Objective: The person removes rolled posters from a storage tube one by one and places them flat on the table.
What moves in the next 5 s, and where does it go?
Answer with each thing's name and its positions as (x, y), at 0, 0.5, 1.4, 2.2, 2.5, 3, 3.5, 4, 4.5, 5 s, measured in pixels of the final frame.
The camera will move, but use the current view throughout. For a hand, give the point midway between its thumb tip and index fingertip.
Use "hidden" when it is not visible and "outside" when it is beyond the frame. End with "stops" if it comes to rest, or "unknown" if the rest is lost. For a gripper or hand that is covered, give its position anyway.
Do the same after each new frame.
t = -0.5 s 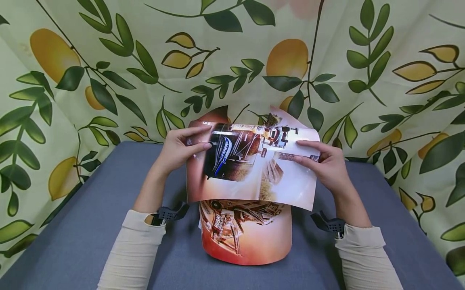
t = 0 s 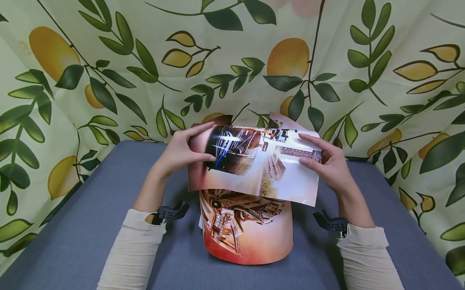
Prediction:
glossy race car poster: (254, 147) (256, 144) (255, 136) (253, 137) (255, 137) (257, 135) (256, 136) (254, 138) (251, 137) (252, 141)
left hand: (217, 141) (216, 141) (209, 133) (213, 137) (214, 136) (210, 132) (212, 134) (213, 136) (207, 137) (207, 139)
right hand: (302, 149) (301, 148) (307, 146) (306, 141) (306, 140) (310, 136) (308, 139) (307, 140) (297, 146) (304, 141)

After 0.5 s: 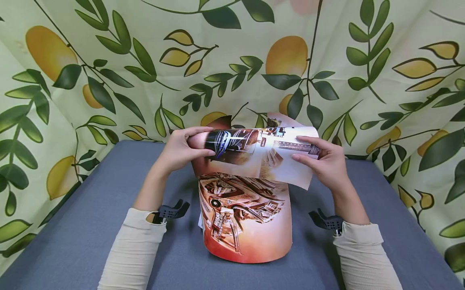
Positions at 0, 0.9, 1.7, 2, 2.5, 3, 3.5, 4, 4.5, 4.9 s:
left hand: (215, 140) (207, 132) (211, 137) (212, 135) (208, 131) (211, 133) (212, 136) (206, 136) (206, 138) (214, 140)
right hand: (300, 147) (306, 144) (305, 140) (305, 139) (308, 135) (307, 138) (306, 139) (296, 145) (303, 139) (306, 142)

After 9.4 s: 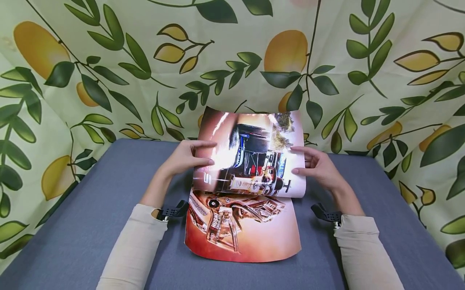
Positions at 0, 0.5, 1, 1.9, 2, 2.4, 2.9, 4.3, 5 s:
glossy race car poster: (250, 161) (250, 161) (251, 161) (252, 163) (251, 163) (252, 162) (253, 168) (249, 180) (248, 180)
right hand: (295, 161) (298, 160) (300, 155) (298, 158) (299, 158) (303, 155) (301, 155) (290, 163) (288, 166)

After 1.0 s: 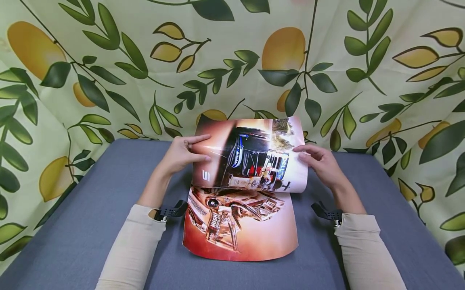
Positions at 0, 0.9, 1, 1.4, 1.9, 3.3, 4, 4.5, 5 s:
glossy race car poster: (250, 160) (250, 162) (250, 162) (250, 161) (251, 167) (248, 179) (247, 179) stops
left hand: (212, 148) (212, 145) (212, 145) (212, 147) (213, 147) (209, 157) (212, 160) (211, 162) (208, 158)
right hand: (299, 153) (297, 157) (297, 157) (301, 154) (300, 154) (289, 162) (287, 165) (288, 162) (284, 165)

